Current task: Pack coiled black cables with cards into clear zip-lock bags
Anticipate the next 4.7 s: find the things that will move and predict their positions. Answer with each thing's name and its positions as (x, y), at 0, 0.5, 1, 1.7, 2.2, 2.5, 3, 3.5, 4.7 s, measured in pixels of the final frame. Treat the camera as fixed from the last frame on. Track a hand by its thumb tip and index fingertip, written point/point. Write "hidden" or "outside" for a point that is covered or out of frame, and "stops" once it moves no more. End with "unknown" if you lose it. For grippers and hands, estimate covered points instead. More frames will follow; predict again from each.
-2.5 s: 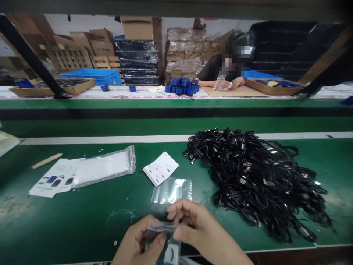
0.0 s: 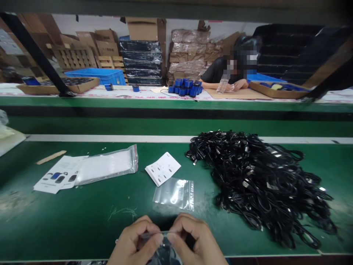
small clear zip-lock bag: (174, 194) (169, 205) (169, 245) (151, 207) (153, 207) (152, 208) (160, 226) (162, 225) (163, 224)
right hand: (169, 233)/(168, 246) (185, 195)/(188, 192) (174, 213)/(180, 222) (164, 219)/(166, 225) (164, 221)/(162, 229) (170, 228)/(163, 225) (169, 240)/(157, 237) (170, 234)/(160, 242) (166, 240)/(155, 241)

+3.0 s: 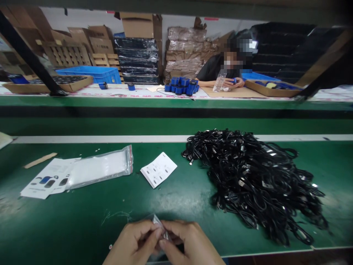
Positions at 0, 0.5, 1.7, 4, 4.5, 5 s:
small clear zip-lock bag: (156, 230) (157, 229) (158, 229) hidden hidden (145, 210)
printed instruction card: hidden hidden hidden (155, 167) (153, 169) (160, 187)
right hand: (165, 243)/(152, 241) (165, 237)/(155, 246) (161, 246)/(150, 247) (145, 186)/(156, 161) (147, 181)/(153, 168) (169, 179)/(171, 193)

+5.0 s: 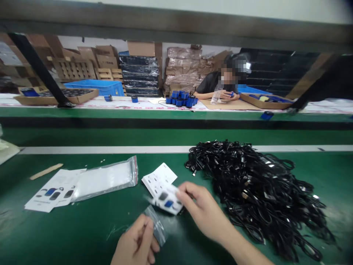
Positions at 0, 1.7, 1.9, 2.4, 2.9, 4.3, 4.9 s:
small clear zip-lock bag: (153, 223) (153, 217) (142, 217) (151, 216) (153, 221) (148, 229) (159, 231)
printed instruction card: (168, 199) hidden (171, 242) (162, 228) (154, 221) (147, 229) (158, 230)
coiled black cable: (188, 201) (188, 201) (188, 201) (188, 201) (188, 201) (187, 240) (167, 234)
left hand: (153, 217)/(154, 237) (154, 218)/(154, 237) (154, 225)/(156, 235) (157, 238)/(164, 239) unknown

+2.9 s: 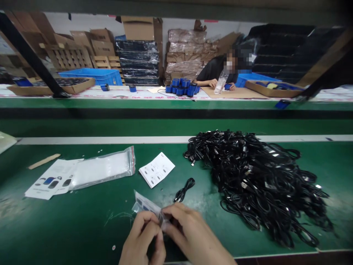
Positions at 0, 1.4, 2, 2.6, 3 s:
small clear zip-lock bag: (149, 208) (144, 216) (155, 218) (162, 237) (161, 241)
printed instruction card: (150, 208) (143, 215) (153, 217) (162, 241) (160, 246)
coiled black cable: (184, 190) (182, 227) (161, 221) (155, 236) (159, 245)
right hand: (169, 219)/(166, 221) (182, 232)/(171, 228) (178, 230)/(171, 234) (173, 236)/(168, 222) (176, 228)/(178, 236)

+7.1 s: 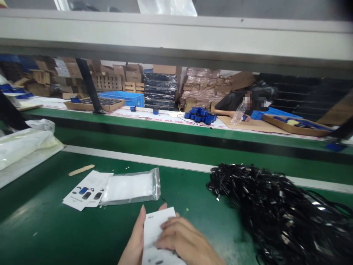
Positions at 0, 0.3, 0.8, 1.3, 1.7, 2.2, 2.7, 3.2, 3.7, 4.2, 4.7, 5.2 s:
stack of white instruction cards: (161, 237) (164, 239) (163, 247) (169, 244) (190, 194) (193, 191) (193, 185) stops
large clear bag with red zip strip: (131, 187) (131, 187) (131, 187) (131, 187) (131, 187) (131, 187) (131, 187) (129, 193) (129, 195) (130, 199) (133, 199) (128, 201)
stack of small clear zip-lock bags: hidden hidden hidden hidden hidden hidden hidden hidden hidden (142, 198) (144, 201) (154, 208)
right hand: (167, 261)/(155, 247) (170, 252)/(166, 246) (170, 255)/(170, 238) (176, 248)/(176, 243) (190, 202)/(194, 196) (197, 203)/(198, 198) (168, 198)/(162, 185) (156, 192)/(153, 185) (145, 194)/(145, 194) (148, 197)/(150, 203) (152, 204)/(151, 205) (150, 204)/(151, 203)

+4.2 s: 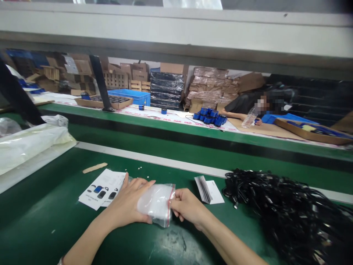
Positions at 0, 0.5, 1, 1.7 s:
stack of small clear zip-lock bags: (157, 201) (162, 204) (173, 213) (206, 245)
left hand: (150, 224)/(155, 183) (150, 224)/(155, 184) (160, 237)/(166, 189) (154, 233)/(162, 186)
right hand: (163, 199)/(166, 207) (170, 208)/(169, 209) (170, 209)/(168, 208) (222, 248)/(216, 239)

